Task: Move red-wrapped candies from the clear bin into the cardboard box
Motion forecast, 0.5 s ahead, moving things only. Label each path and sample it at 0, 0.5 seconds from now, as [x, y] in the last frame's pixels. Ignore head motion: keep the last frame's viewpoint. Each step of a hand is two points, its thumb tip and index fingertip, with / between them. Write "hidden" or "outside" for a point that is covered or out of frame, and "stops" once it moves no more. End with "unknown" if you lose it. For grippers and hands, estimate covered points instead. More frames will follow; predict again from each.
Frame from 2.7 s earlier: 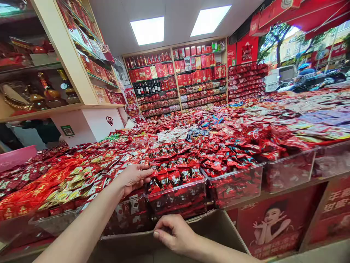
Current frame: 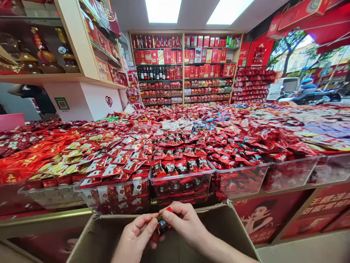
left hand: [160, 219]/[162, 215] [166, 229]/[168, 222]
right hand: [165, 216]/[160, 218] [166, 216]/[170, 218]

